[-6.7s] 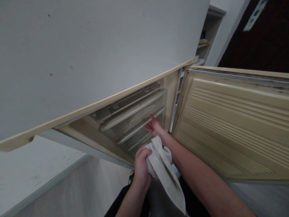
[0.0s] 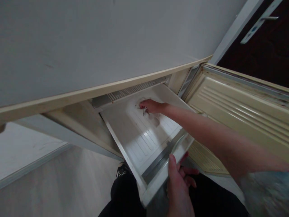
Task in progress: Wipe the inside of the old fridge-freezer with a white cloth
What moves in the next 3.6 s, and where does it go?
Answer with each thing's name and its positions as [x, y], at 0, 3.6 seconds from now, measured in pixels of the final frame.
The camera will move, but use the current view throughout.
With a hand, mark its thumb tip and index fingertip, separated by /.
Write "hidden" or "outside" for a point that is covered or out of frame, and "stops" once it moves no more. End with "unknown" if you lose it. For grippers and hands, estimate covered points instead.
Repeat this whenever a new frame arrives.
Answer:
white cloth: [148, 112] [124, 131]
right hand: [147, 111]/[141, 110] [123, 135]/[121, 135]

